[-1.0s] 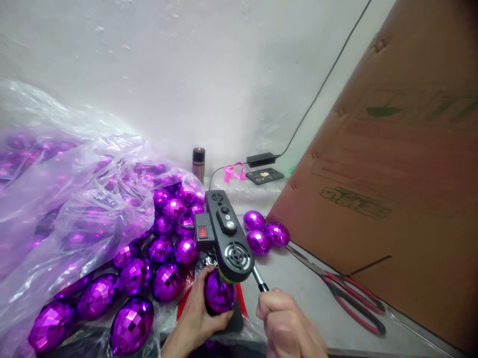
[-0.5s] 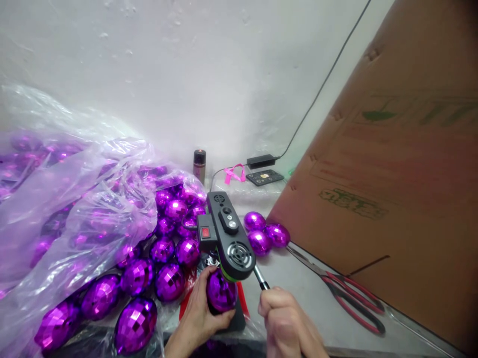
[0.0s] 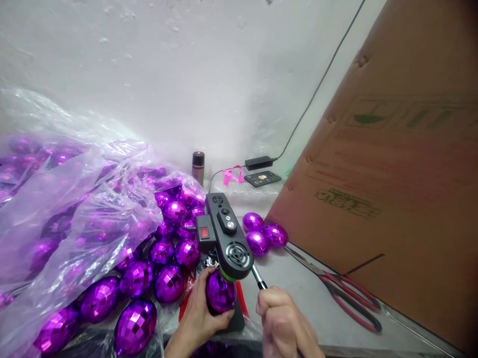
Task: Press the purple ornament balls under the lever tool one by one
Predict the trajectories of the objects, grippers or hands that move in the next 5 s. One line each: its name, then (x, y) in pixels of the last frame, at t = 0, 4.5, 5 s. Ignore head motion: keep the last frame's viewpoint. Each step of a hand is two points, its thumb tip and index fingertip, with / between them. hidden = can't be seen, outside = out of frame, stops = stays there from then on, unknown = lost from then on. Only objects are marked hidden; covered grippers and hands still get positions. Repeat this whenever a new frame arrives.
purple faceted ornament ball: (135, 326) (221, 295) (222, 291)

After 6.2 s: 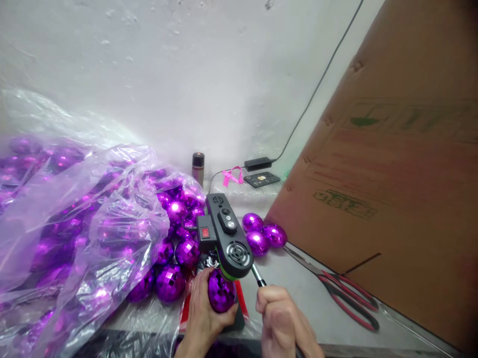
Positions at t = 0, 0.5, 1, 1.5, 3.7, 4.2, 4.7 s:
purple faceted ornament ball: (170, 283) (170, 283) (170, 283) (174, 280) (220, 294) stops
black press lever handle: (278, 315) (275, 312) (281, 306) (279, 311) hidden hidden (278, 318)
right hand: (275, 299)/(261, 330) (273, 295)/(258, 325) (272, 287)/(258, 312) (269, 291)/(263, 323) unknown

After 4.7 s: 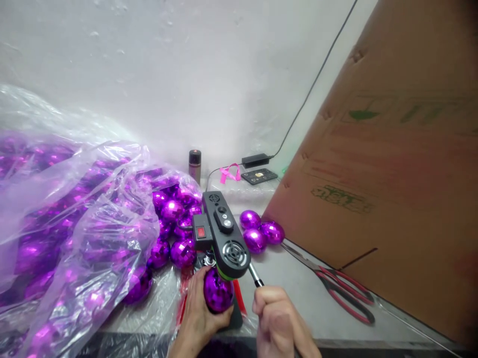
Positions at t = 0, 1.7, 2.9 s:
purple faceted ornament ball: (183, 253) (183, 269) (213, 288)
black press lever handle: (276, 315) (290, 315) (293, 314)
left hand: (223, 301)/(208, 268) (185, 264)/(170, 251) (219, 303)/(209, 265)
right hand: (278, 302)/(259, 335) (272, 274)/(263, 314) (270, 273)/(265, 313)

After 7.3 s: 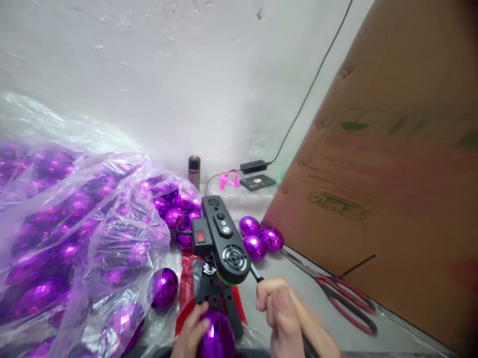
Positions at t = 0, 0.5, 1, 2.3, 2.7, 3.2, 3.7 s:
purple faceted ornament ball: (163, 287) (163, 287) (159, 294) (203, 306) (209, 296) (213, 299) (203, 289)
black press lever handle: (285, 318) (287, 329) (287, 326) (292, 322) (293, 326) stops
right hand: (278, 280)/(260, 324) (271, 290)/(256, 325) (270, 300)/(261, 326) (274, 288)/(270, 333) (273, 291)/(271, 334) (276, 293)/(269, 331) (276, 292)/(277, 336)

